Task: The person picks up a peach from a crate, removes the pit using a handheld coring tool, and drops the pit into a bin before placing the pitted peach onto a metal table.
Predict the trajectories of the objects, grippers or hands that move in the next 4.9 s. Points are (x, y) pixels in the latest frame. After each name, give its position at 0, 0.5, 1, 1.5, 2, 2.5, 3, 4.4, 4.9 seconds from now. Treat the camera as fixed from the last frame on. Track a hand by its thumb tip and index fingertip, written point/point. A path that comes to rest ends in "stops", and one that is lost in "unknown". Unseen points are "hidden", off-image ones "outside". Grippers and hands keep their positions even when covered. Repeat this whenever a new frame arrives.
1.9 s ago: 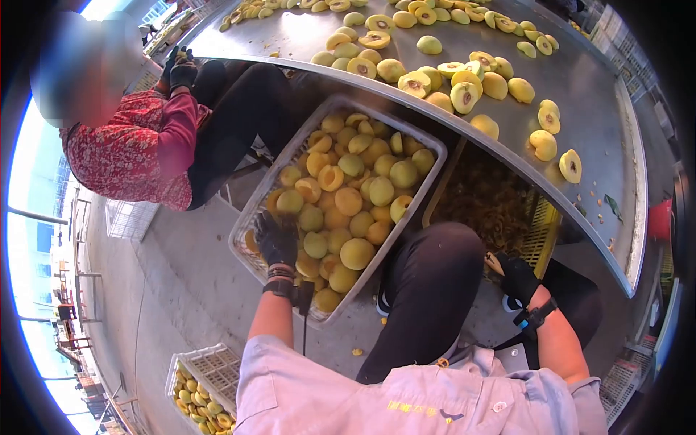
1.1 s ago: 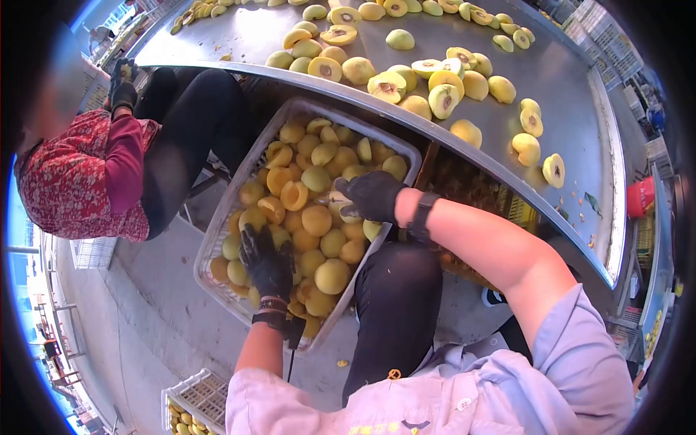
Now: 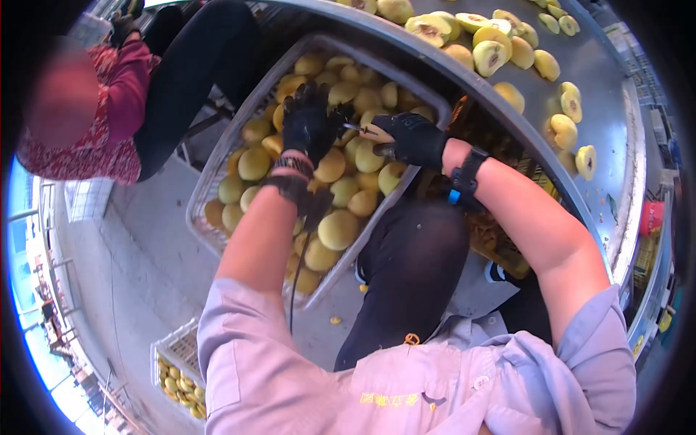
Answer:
wooden-handled coring tool: (372, 132) (443, 142) (534, 217) (571, 208) (528, 223) (524, 224) (555, 221) (596, 220) (584, 212)
yellow peach half: hidden hidden hidden hidden hidden hidden (485, 8) (596, 201) (584, 192)
left hand: (342, 118)/(328, 91) (356, 216)/(346, 182) (343, 213)/(330, 185) (285, 171)/(255, 155) (319, 100)/(298, 82) (339, 73)/(323, 53) (495, 31)/(475, 1) (602, 200)/(598, 173) (581, 196)/(585, 168)
right hand: (379, 154)/(369, 126) (439, 167)/(436, 136) (518, 232)/(531, 202) (555, 228)/(570, 203) (517, 236)/(528, 212) (518, 241)/(525, 216) (548, 241)/(558, 219) (587, 241)/(600, 221) (577, 237)/(583, 218)

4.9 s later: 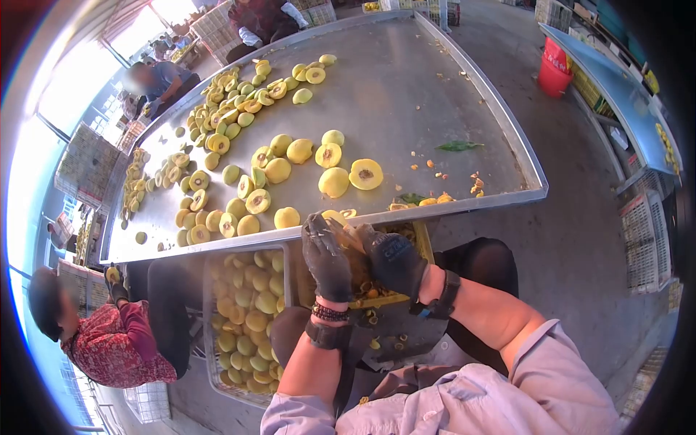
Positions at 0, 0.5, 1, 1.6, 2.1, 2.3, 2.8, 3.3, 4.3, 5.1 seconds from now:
wooden-handled coring tool: (350, 232) (358, 228) (353, 204) (344, 229) (346, 247) (351, 253) (356, 254) (351, 258) (352, 258) (367, 292)
yellow peach half: (333, 224) (335, 223) (333, 216) (324, 226) (326, 242) (331, 248) (338, 239) (337, 241) (307, 229) (238, 374)
left hand: (327, 232)/(314, 214) (339, 239)/(321, 209) (335, 234)/(315, 212) (324, 239)/(300, 216) (315, 246)/(302, 223) (327, 243)/(311, 221) (328, 238)/(321, 224) (327, 239)/(320, 225) (300, 227)/(288, 220) (247, 379)/(230, 376)
right hand: (365, 251)/(358, 233) (365, 250)/(364, 224) (351, 229)/(358, 206) (358, 247)/(353, 223) (360, 260)/(356, 245) (365, 268)/(361, 250) (361, 279)/(356, 258) (359, 281)/(350, 260) (355, 278)/(351, 272) (377, 301)/(370, 289)

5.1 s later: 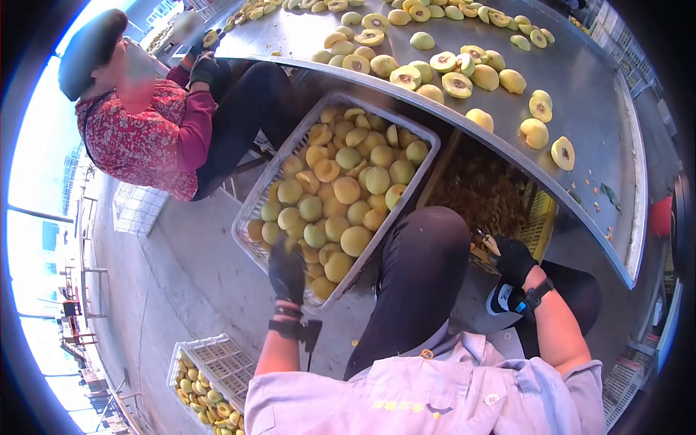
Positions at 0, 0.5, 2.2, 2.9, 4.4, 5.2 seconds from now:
wooden-handled coring tool: (489, 244) (501, 246) (557, 196) (545, 197) (568, 218) (502, 239)
yellow peach half: (457, 85) (457, 85) (523, 169) (534, 177) (557, 189) (326, 247)
left hand: (298, 249)/(279, 234) (323, 256)/(316, 252) (513, 175)/(515, 163) (534, 176)/(528, 151) (557, 179)/(554, 171) (333, 248)/(326, 234)
right hand: (492, 258)/(492, 244) (508, 267)/(509, 254) (545, 207)/(547, 189) (545, 213)/(548, 202) (564, 238)/(556, 230) (510, 268)/(507, 254)

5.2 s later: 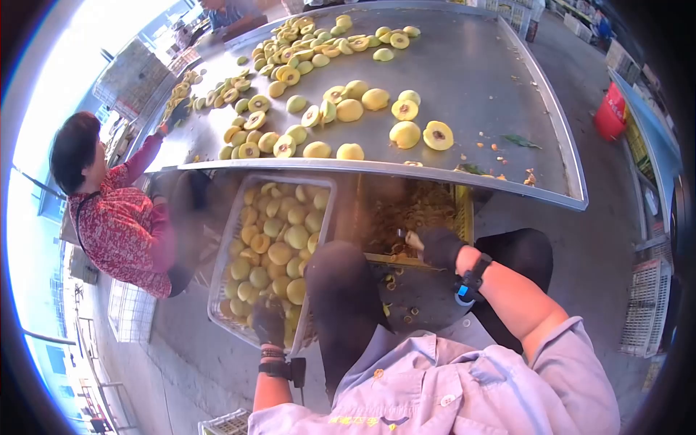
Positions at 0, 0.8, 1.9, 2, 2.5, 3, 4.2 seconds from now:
wooden-handled coring tool: (411, 239) (403, 234) (415, 187) (418, 185) (417, 197) (425, 199) (414, 239)
yellow peach half: (316, 150) (315, 142) (398, 169) (398, 167) (402, 175) (410, 176) (268, 295)
left hand: (276, 301)/(267, 292) (337, 138)/(327, 132) (399, 163)/(398, 154) (397, 162)/(398, 154) (400, 170)/(397, 159) (411, 175)/(408, 158) (274, 294)/(261, 287)
right hand: (429, 260)/(424, 250) (417, 247)/(414, 233) (413, 213)/(421, 193) (412, 212)/(419, 191) (412, 216)/(415, 198) (422, 214)/(415, 195) (423, 251)/(418, 241)

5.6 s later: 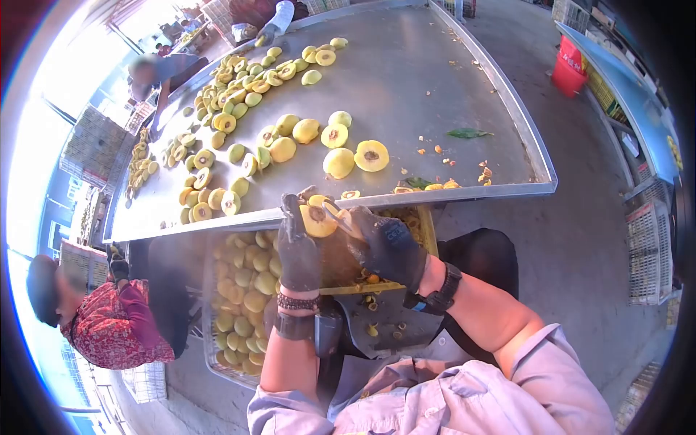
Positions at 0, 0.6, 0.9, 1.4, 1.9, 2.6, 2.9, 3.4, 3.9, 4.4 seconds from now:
wooden-handled coring tool: (345, 221) (332, 201) (352, 208) (343, 227) (352, 234) (352, 237) (360, 245) (365, 253) (362, 277) (362, 274)
yellow peach half: (318, 215) (335, 227) (323, 221) (327, 221) (335, 228) (338, 222) (352, 222) (254, 229) (268, 373) hidden
left hand: (307, 208)/(306, 195) (314, 210)/(324, 202) (307, 217)/(291, 200) (303, 212)/(303, 199) (309, 216)/(317, 204) (324, 213)/(325, 204) (335, 209)/(339, 206) (241, 233)/(235, 224) (282, 364)/(270, 354) (265, 352)/(262, 354)
right hand: (351, 241)/(353, 215) (343, 222)/(339, 203) (357, 229)/(355, 213) (356, 240)/(352, 226) (363, 256)/(357, 237) (357, 261)/(357, 241) (356, 264)/(352, 259) (370, 272)/(364, 263) (379, 290)/(364, 274) (380, 284)/(373, 273)

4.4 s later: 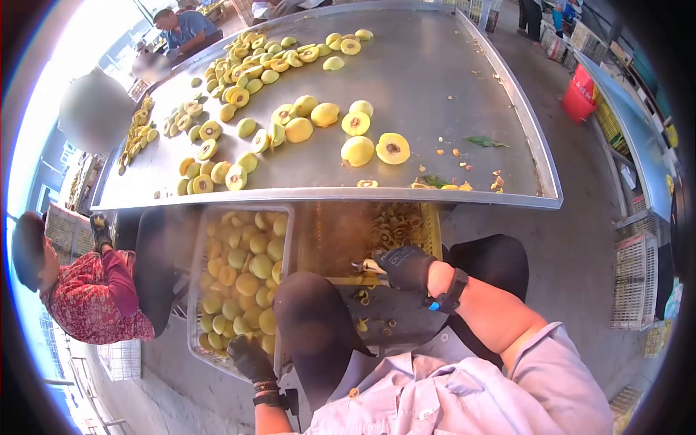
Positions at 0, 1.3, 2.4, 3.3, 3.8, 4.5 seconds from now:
wooden-handled coring tool: (371, 265) (393, 191) (379, 227) (388, 238) (384, 239) (378, 231)
yellow peach half: (358, 151) (340, 171) (358, 219) (379, 206) (372, 210) (357, 204)
left hand: (256, 339)/(252, 340) (350, 176)/(337, 149) (347, 205)/(349, 194) (370, 208)/(371, 197) (372, 210)/(361, 198) (331, 201)/(333, 191)
right hand: (388, 277)/(381, 265) (393, 212)/(401, 194) (381, 254)/(373, 233) (399, 253)/(383, 256) (388, 251)/(376, 254) (378, 243)/(376, 221)

